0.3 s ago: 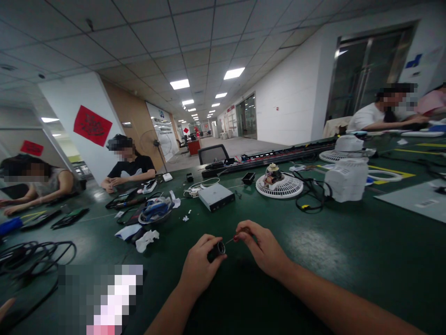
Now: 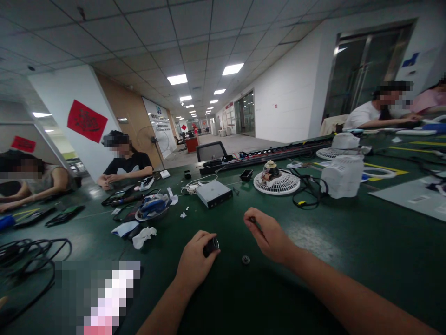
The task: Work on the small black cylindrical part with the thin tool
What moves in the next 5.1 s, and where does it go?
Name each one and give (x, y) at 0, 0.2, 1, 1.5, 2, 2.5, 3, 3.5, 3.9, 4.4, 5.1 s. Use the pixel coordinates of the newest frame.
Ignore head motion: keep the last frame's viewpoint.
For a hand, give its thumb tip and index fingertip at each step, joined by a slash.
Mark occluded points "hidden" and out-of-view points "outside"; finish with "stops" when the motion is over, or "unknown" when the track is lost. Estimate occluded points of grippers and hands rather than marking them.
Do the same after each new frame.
small black cylindrical part: (211, 247) (211, 247) (218, 254) (223, 259) (213, 241) (214, 243) (212, 242) (210, 245) stops
thin screwdriver with red and black handle: (254, 221) (256, 234) (243, 240) (247, 238) (249, 221) (236, 227) (236, 231) (234, 231) (235, 235) (233, 231) (233, 231)
small round metal cap: (245, 260) (246, 260) (226, 251) (231, 260) (217, 238) (219, 241) (217, 239) (216, 241) stops
left hand: (217, 249)/(219, 235) (216, 250)/(218, 236) (229, 261)/(227, 238) (229, 266)/(234, 242) (217, 246)/(216, 227) stops
right hand: (246, 224)/(242, 227) (242, 260)/(243, 248) (232, 250)/(227, 252) (233, 254)/(240, 248) (244, 218)/(237, 215) (238, 225)/(235, 227) (237, 225)/(234, 229) (237, 229)/(232, 230) stops

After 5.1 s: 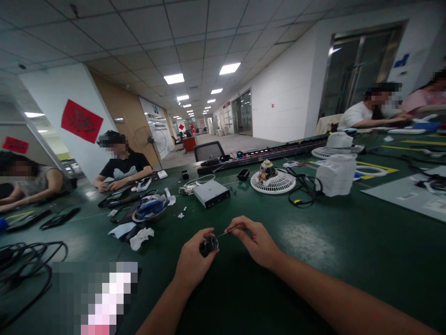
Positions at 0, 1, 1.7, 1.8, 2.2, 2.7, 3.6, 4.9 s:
small black cylindrical part: (209, 246) (209, 246) (210, 248) (214, 250) (217, 255) (218, 257) (209, 245) (210, 248)
thin screwdriver with red and black handle: (231, 231) (247, 222) (240, 241) (241, 242) (240, 242) (241, 241) (237, 227) (231, 236)
small round metal cap: (215, 243) (236, 272) (222, 249) (222, 247) (225, 253) (220, 249) (213, 243) (214, 245)
left hand: (215, 249)/(215, 230) (213, 248)/(214, 231) (216, 252)/(217, 235) (220, 256)/(220, 236) (225, 261)/(227, 240) (223, 260)/(230, 241) (210, 250)/(216, 233) (212, 252)/(218, 238)
right hand: (232, 230)/(229, 232) (241, 224)/(236, 227) (227, 249)/(221, 247) (227, 249)/(221, 248) (227, 251)/(227, 253) (228, 252)/(234, 249) (241, 222)/(237, 224) (232, 232)/(228, 236)

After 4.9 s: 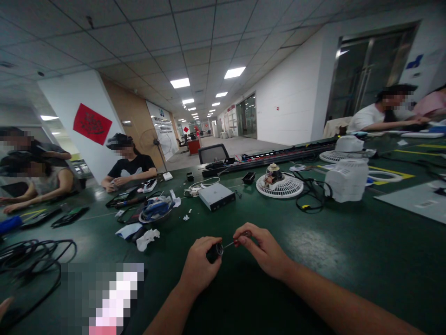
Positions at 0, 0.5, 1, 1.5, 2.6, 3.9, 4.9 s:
thin screwdriver with red and black handle: (238, 241) (237, 241) (252, 232) (245, 246) (245, 241) (240, 240) (240, 243)
small round metal cap: (220, 249) (224, 251) (240, 242) (228, 249) (230, 252) (223, 249) (224, 251)
right hand: (239, 237)/(234, 241) (237, 239)/(232, 240) (241, 230)/(240, 232) (233, 251)/(226, 247) (238, 247)/(235, 244) (238, 234)/(237, 241) (235, 239)/(233, 243)

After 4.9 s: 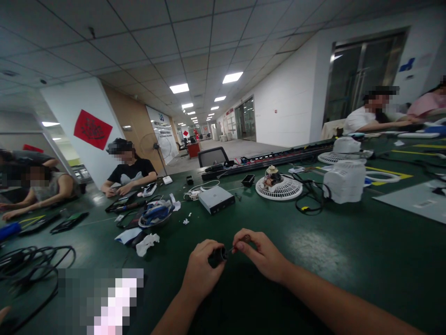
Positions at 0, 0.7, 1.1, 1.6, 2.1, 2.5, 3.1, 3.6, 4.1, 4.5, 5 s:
small black cylindrical part: (217, 257) (214, 254) (222, 260) (223, 262) (226, 267) (221, 253) (216, 251) (214, 253) (214, 254) stops
thin screwdriver with red and black handle: (240, 246) (252, 243) (244, 248) (243, 250) (246, 249) (244, 233) (240, 238) (240, 241) (238, 238) stops
small round metal cap: (224, 254) (228, 254) (230, 253) (232, 260) (233, 266) (227, 251) (221, 250) (221, 250) stops
left hand: (221, 258)/(226, 250) (218, 254)/(220, 240) (227, 264)/(232, 248) (230, 268)/(235, 250) (232, 274)/(239, 252) (223, 260)/(228, 243) (219, 256)/(219, 241) (219, 257)/(219, 240) (220, 257)/(222, 243) stops
right hand: (235, 241)/(233, 246) (235, 260)/(233, 249) (235, 256)/(231, 251) (234, 258)/(232, 258) (236, 265)/(238, 255) (237, 241)/(234, 236) (238, 235)/(235, 237) (240, 236)/(236, 240) (238, 233)/(235, 236) (238, 232)/(237, 239) (240, 230)/(237, 235)

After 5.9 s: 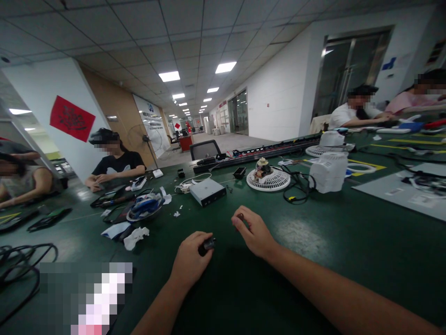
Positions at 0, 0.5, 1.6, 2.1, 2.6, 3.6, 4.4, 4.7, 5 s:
small black cylindrical part: (207, 246) (205, 246) (215, 252) (216, 251) (204, 240) (206, 243) (204, 238) (207, 240) (210, 246)
thin screwdriver with red and black handle: (243, 220) (242, 229) (239, 232) (239, 233) (241, 216) (230, 228) (237, 228) (238, 231) (235, 234)
small round metal cap: (218, 241) (222, 238) (223, 250) (222, 247) (209, 238) (212, 242) (217, 236) (224, 238) (219, 241)
left hand: (210, 248)/(215, 235) (207, 247)/(214, 234) (220, 257)/(226, 240) (219, 253)/(227, 235) (208, 244)/(208, 226) (210, 246)/(211, 231) (206, 239)/(208, 226) (209, 243)/(212, 230) (217, 250)/(221, 238)
right hand: (233, 217)/(233, 225) (225, 241)/(221, 238) (225, 251)/(230, 241) (223, 248)/(226, 237) (241, 208)/(235, 208) (228, 225)/(226, 226) (218, 243)/(214, 233) (226, 240)/(221, 237) (221, 243)/(219, 240)

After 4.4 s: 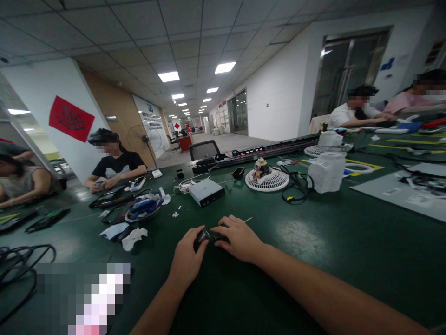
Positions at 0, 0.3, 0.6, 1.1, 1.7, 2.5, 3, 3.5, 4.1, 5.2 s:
small black cylindrical part: (202, 238) (206, 241) (208, 247) (212, 251) (218, 258) (197, 239) (200, 239) (200, 240) stops
thin screwdriver with red and black handle: (236, 228) (236, 232) (233, 235) (233, 237) (236, 238) (257, 260) hidden hidden (226, 222) (225, 227)
small round metal cap: (215, 236) (222, 238) (217, 241) (218, 247) (223, 256) (202, 236) (205, 237) (205, 237) stops
left hand: (205, 240)/(206, 227) (208, 243)/(210, 230) (215, 251)/(219, 238) (219, 256)/(222, 240) (219, 264)/(229, 251) (203, 241)/(203, 228) (205, 244)/(206, 230) unknown
right hand: (217, 243)/(213, 233) (224, 241)/(219, 238) (220, 244)/(217, 241) (219, 245)/(218, 245) (226, 253)/(229, 248) outside unknown

